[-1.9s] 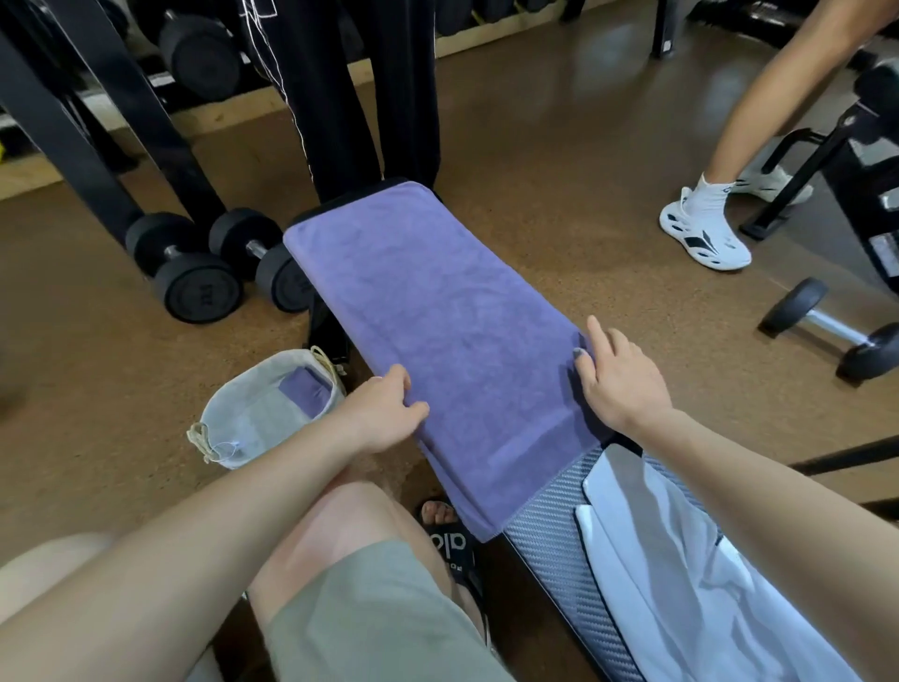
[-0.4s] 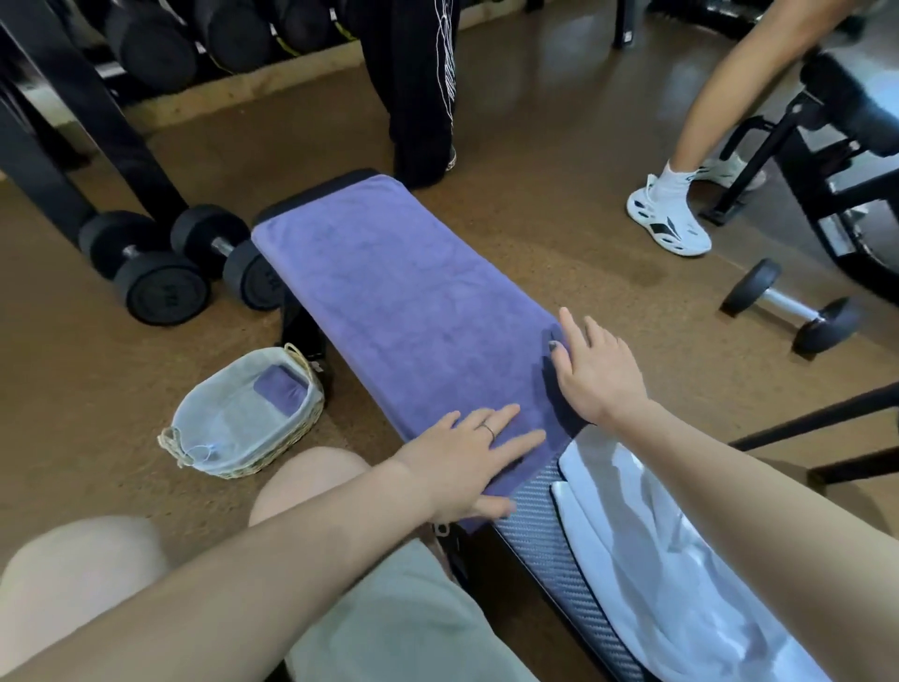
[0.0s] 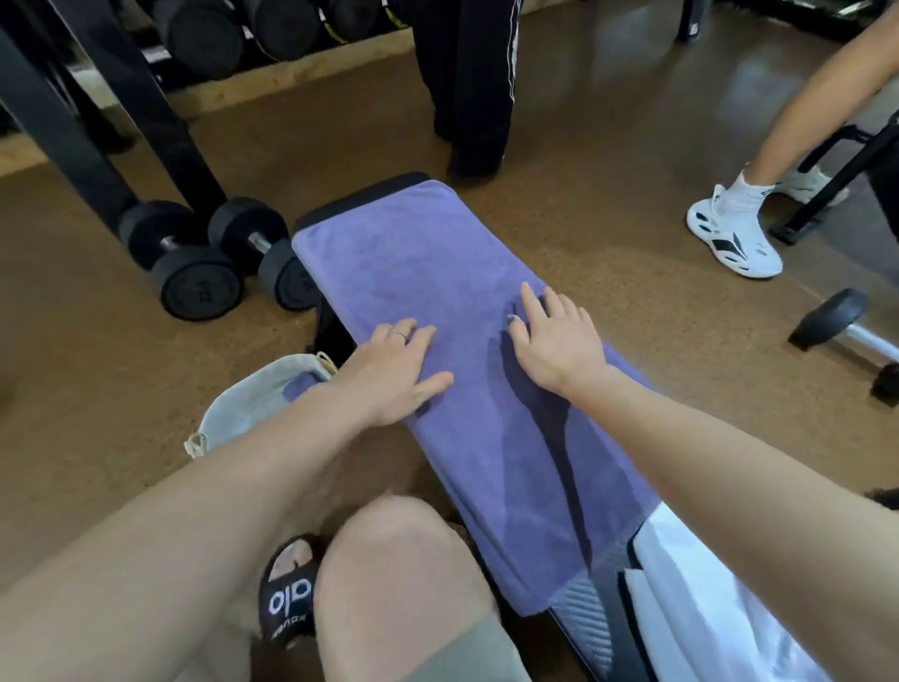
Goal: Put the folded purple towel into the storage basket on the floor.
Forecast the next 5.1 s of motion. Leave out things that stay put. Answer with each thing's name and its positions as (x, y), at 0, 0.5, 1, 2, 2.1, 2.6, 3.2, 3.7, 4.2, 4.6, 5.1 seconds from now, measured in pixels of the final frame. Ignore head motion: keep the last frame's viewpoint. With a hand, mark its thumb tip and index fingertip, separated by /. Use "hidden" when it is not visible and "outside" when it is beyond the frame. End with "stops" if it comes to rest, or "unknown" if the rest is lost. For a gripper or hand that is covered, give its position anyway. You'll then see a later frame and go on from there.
purple towel: (466, 363) (466, 363) (466, 363) (466, 363) (466, 363) (464, 348) (507, 379) (525, 401) (530, 412) (539, 427) (539, 435)
left hand: (449, 372)/(432, 325) (339, 248)/(317, 229) (331, 246)/(303, 224) (333, 245)/(304, 222) (333, 244)/(304, 222) (304, 247)/(295, 243) (360, 289)/(357, 285) (506, 537)/(510, 524) (500, 547)/(490, 530) (397, 380)/(364, 370) (382, 378)/(384, 377)
right hand: (515, 318)/(528, 287) (420, 199)/(423, 193) (418, 190)/(425, 170) (412, 199)/(421, 177) (416, 189)/(420, 174) (442, 171)/(429, 166) (574, 204)/(560, 191) (709, 392)/(699, 396) (725, 423)/(705, 426) (584, 310)/(602, 280) (559, 293)/(567, 275)

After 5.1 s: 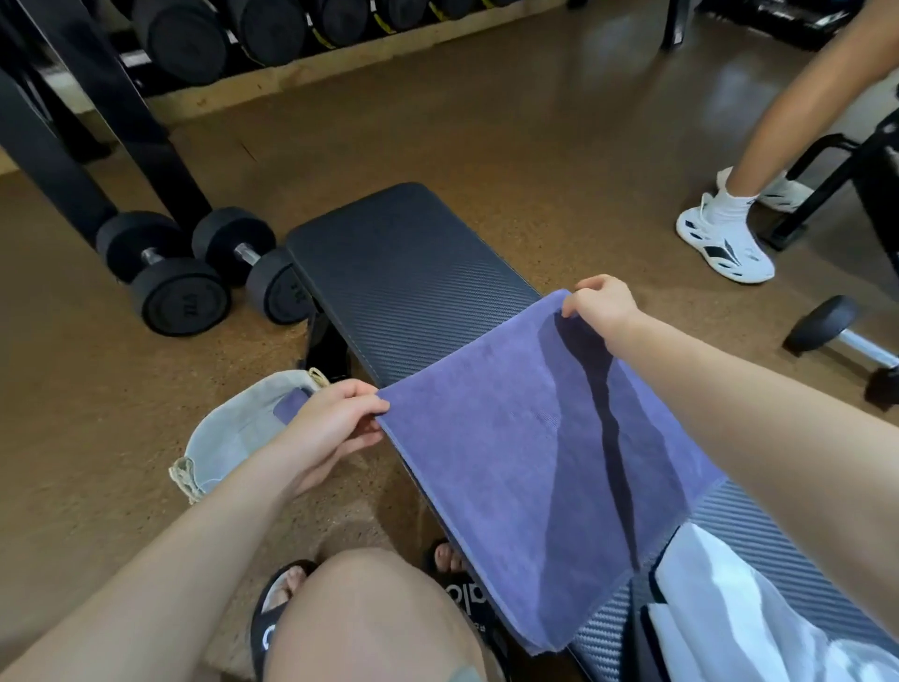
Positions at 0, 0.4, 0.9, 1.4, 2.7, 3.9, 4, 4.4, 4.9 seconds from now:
purple towel: (548, 457) (490, 378) (472, 367) (473, 362) (475, 364) (478, 356) (478, 355) (473, 345) (449, 340)
left hand: (385, 405)/(387, 404) (340, 333)/(347, 330) (416, 428)/(413, 432) (447, 474)/(453, 469) (425, 489)/(428, 491) (387, 459)/(416, 466) (401, 443)/(410, 457) (355, 396)/(346, 402) (269, 311)/(255, 319)
right hand: (568, 310)/(574, 291) (522, 247)/(534, 228) (582, 329)/(596, 314) (629, 365)/(636, 362) (623, 364)/(630, 371) (640, 348)/(652, 343) (633, 326)/(647, 325) (625, 314)/(633, 291) (614, 288)/(643, 289)

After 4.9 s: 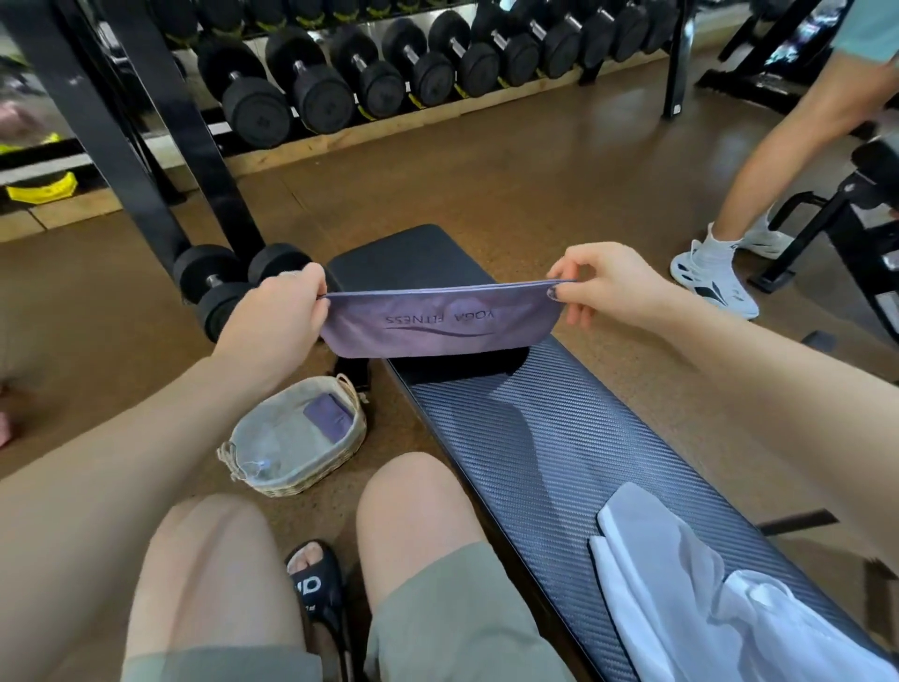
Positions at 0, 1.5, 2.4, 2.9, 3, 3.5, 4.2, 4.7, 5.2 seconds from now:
purple towel: (441, 319) (501, 332) (483, 363) (478, 371) (478, 371) (490, 375) (493, 388) stops
left hand: (325, 294)/(316, 298) (380, 340)/(385, 326) (358, 351)/(359, 339) (426, 385)/(395, 376) (442, 407)/(408, 395) (444, 457)/(449, 444) (510, 473)/(499, 408) (511, 498)/(499, 416) (510, 499)/(499, 416)
right hand: (560, 292)/(577, 292) (581, 415)/(585, 421) (491, 478)/(497, 475) (599, 369)/(627, 352) (601, 374)/(626, 365) (617, 394)/(620, 388) (510, 376)/(499, 354) (496, 321)/(497, 298) (492, 310)/(501, 289)

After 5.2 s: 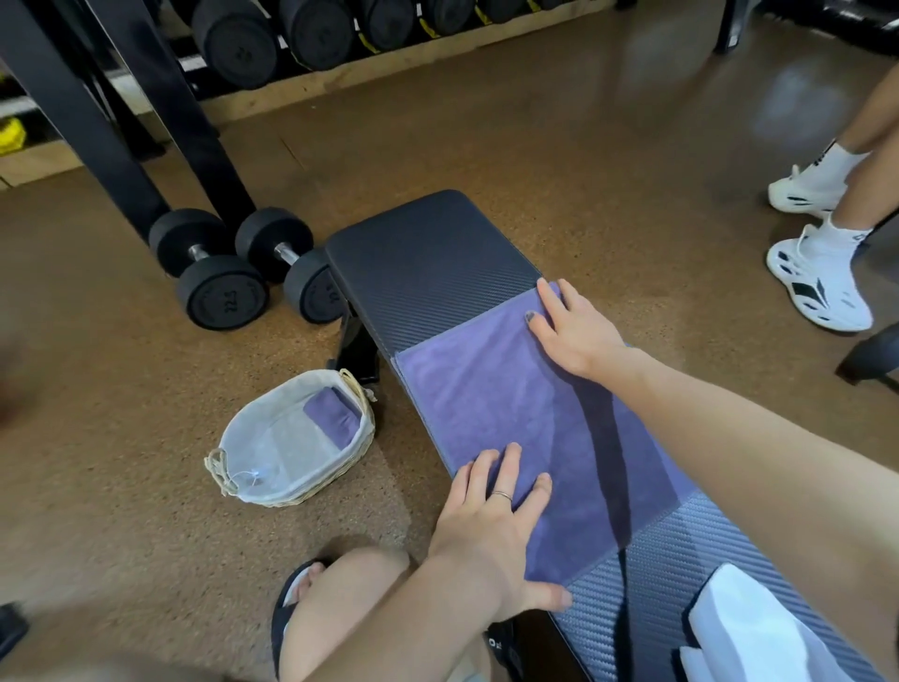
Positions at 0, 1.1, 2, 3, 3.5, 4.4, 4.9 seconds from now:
purple towel: (541, 429) (563, 438) (510, 359) (503, 362) (479, 363) (503, 399) (502, 401)
left hand: (568, 587)/(549, 463) (521, 548)/(523, 538) (400, 339)/(405, 353) (399, 372)/(394, 370) (399, 393)/(401, 391) (439, 456)/(443, 467) (438, 466)/(433, 452)
right hand: (534, 310)/(544, 280) (720, 422)/(719, 402) (581, 280)/(589, 284) (553, 268)/(557, 262) (533, 317)/(526, 305) (549, 505)/(544, 492) (541, 505)/(534, 491)

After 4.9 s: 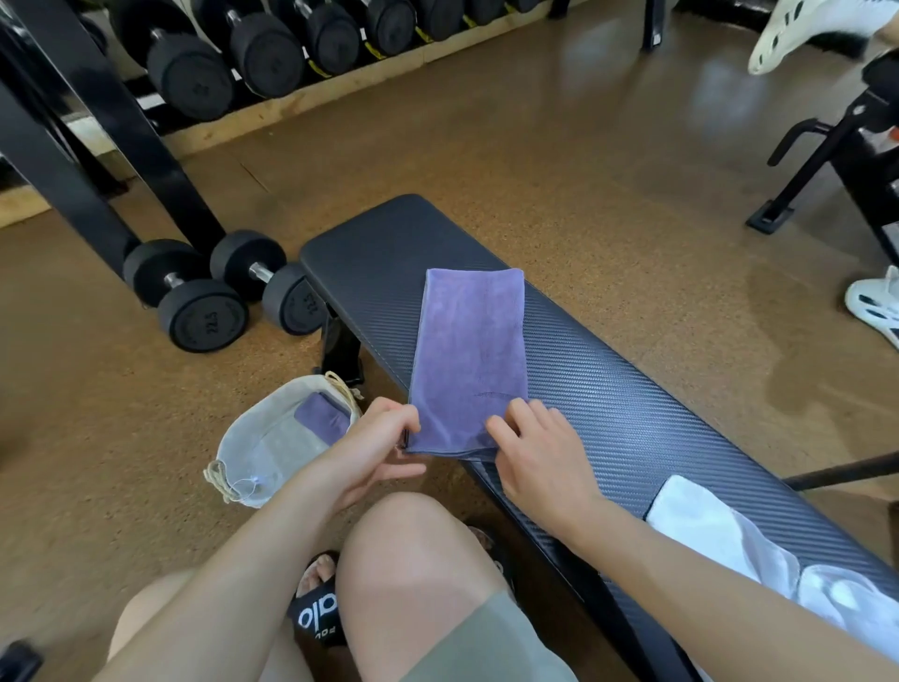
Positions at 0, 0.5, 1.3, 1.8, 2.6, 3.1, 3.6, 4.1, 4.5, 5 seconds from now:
left hand: (422, 426)/(417, 418) (414, 400)/(400, 405) (418, 392)/(405, 402) (419, 397)/(402, 400) (404, 444)/(422, 424) (409, 402)/(412, 402) (411, 388)/(412, 393) (419, 367)/(394, 394) (432, 362)/(404, 392) (423, 386)/(424, 375)
right hand: (515, 450)/(508, 438) (482, 354)/(491, 360) (456, 267)/(448, 264) (448, 260)/(441, 261) (522, 459)/(493, 430) (528, 419)/(520, 409) (505, 413)/(505, 411) (505, 383)/(520, 408) (522, 378)/(534, 410) (521, 384)/(523, 374)

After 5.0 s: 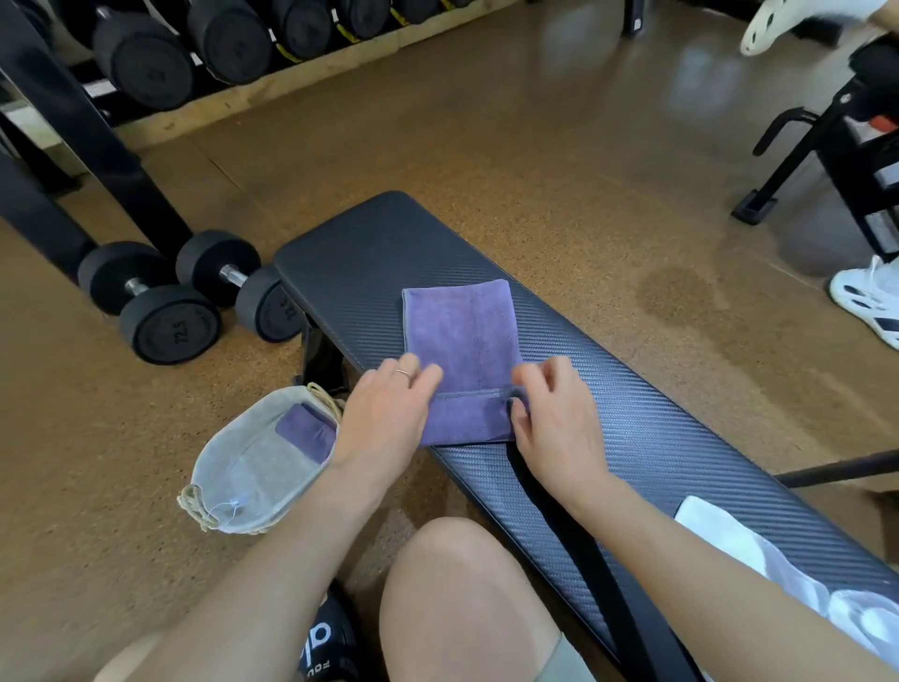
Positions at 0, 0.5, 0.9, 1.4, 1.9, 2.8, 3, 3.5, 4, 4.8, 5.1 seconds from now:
purple towel: (462, 363) (463, 365) (461, 364) (454, 360) (449, 362) (443, 369) (444, 372) (428, 370) (406, 396) (225, 457) (260, 445)
left hand: (416, 406)/(417, 396) (415, 454)/(438, 416) (416, 436)/(430, 416) (413, 385)/(401, 402) (407, 389)/(383, 396) (407, 427)/(409, 412) (392, 405)/(395, 389) (373, 369)/(373, 379) (368, 387)/(373, 381) (205, 423)/(205, 406) (238, 422)/(226, 410)
right hand: (524, 401)/(526, 392) (519, 444)/(510, 401) (530, 443)/(510, 403) (509, 367)/(531, 391) (498, 362)/(529, 367) (506, 400)/(495, 379) (495, 370)/(488, 360) (456, 321)/(480, 333) (439, 362)/(467, 382) (244, 471)/(258, 467) (271, 449)/(284, 443)

